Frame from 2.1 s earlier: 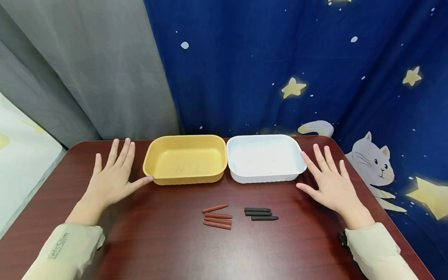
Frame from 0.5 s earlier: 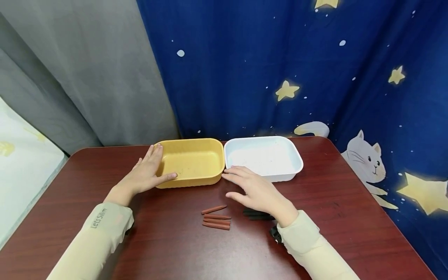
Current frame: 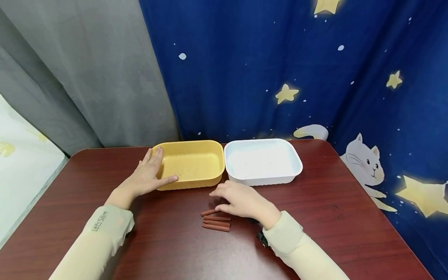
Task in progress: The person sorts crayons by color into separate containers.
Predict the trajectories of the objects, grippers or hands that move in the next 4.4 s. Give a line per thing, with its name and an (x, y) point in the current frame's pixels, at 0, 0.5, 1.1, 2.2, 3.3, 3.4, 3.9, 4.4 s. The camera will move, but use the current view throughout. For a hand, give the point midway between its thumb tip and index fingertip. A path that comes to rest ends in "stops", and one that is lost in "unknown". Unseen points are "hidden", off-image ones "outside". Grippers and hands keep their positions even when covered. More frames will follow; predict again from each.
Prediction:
brown crayon: (211, 212) (210, 212) (213, 210) (194, 184) (181, 174) (182, 174) (185, 179) (185, 179)
right hand: (209, 203) (210, 213) (212, 210) (193, 185) (179, 176) stops

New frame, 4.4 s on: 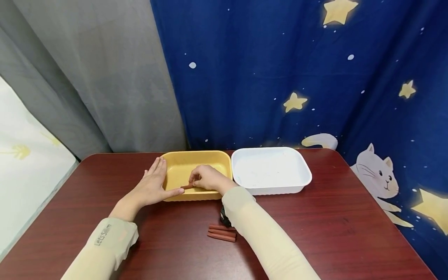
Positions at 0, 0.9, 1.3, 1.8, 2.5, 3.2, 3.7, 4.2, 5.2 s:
brown crayon: (223, 227) (223, 227) (223, 227) (223, 227) (219, 227) (220, 225) (221, 216) (211, 201) (193, 177)
right hand: (187, 185) (199, 173) (211, 187) (212, 215) (215, 229) (218, 225) (217, 218) (207, 202) (188, 179)

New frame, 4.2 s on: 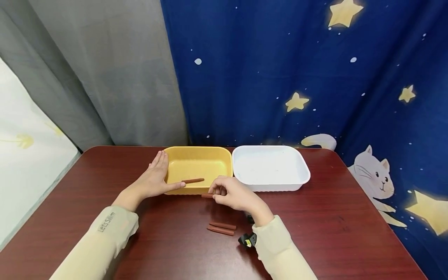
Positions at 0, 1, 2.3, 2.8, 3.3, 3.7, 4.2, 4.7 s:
brown crayon: (212, 196) (195, 172) (195, 178) stops
right hand: (208, 197) (190, 174) (189, 174) (200, 160) (214, 165) (219, 181) (215, 203) (214, 218)

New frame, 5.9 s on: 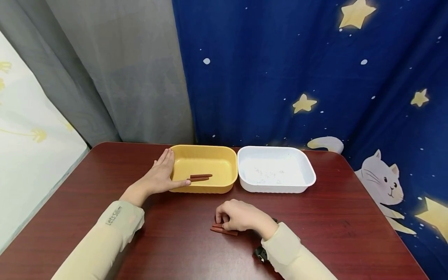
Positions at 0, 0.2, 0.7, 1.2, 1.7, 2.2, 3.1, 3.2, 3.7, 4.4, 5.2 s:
brown crayon: (221, 226) (222, 224) (219, 211) (212, 196) (209, 180) (203, 174) stops
right hand: (218, 227) (219, 224) (214, 212) (207, 198) (203, 182) (198, 177) (194, 176) (194, 176) (195, 168) (215, 160) (219, 199)

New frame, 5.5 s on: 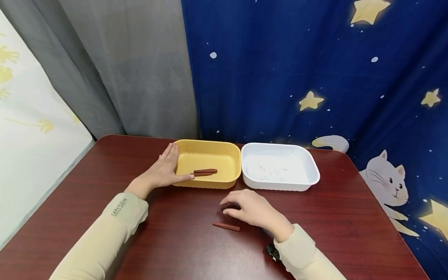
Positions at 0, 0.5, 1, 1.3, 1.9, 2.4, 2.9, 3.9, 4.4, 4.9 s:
brown crayon: (227, 226) (222, 225) (223, 226) (223, 226) (217, 212) (209, 197) (212, 174) (203, 163) (206, 165) (208, 167)
right hand: (218, 209) (217, 224) (222, 227) (223, 227) (214, 214) (207, 198) (210, 177) (199, 163) (203, 165) (205, 166)

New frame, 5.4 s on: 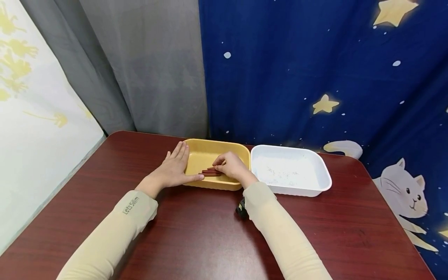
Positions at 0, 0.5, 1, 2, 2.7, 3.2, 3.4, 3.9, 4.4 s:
right hand: (210, 167) (212, 162) (229, 156) (294, 167) (311, 171) (309, 172) unknown

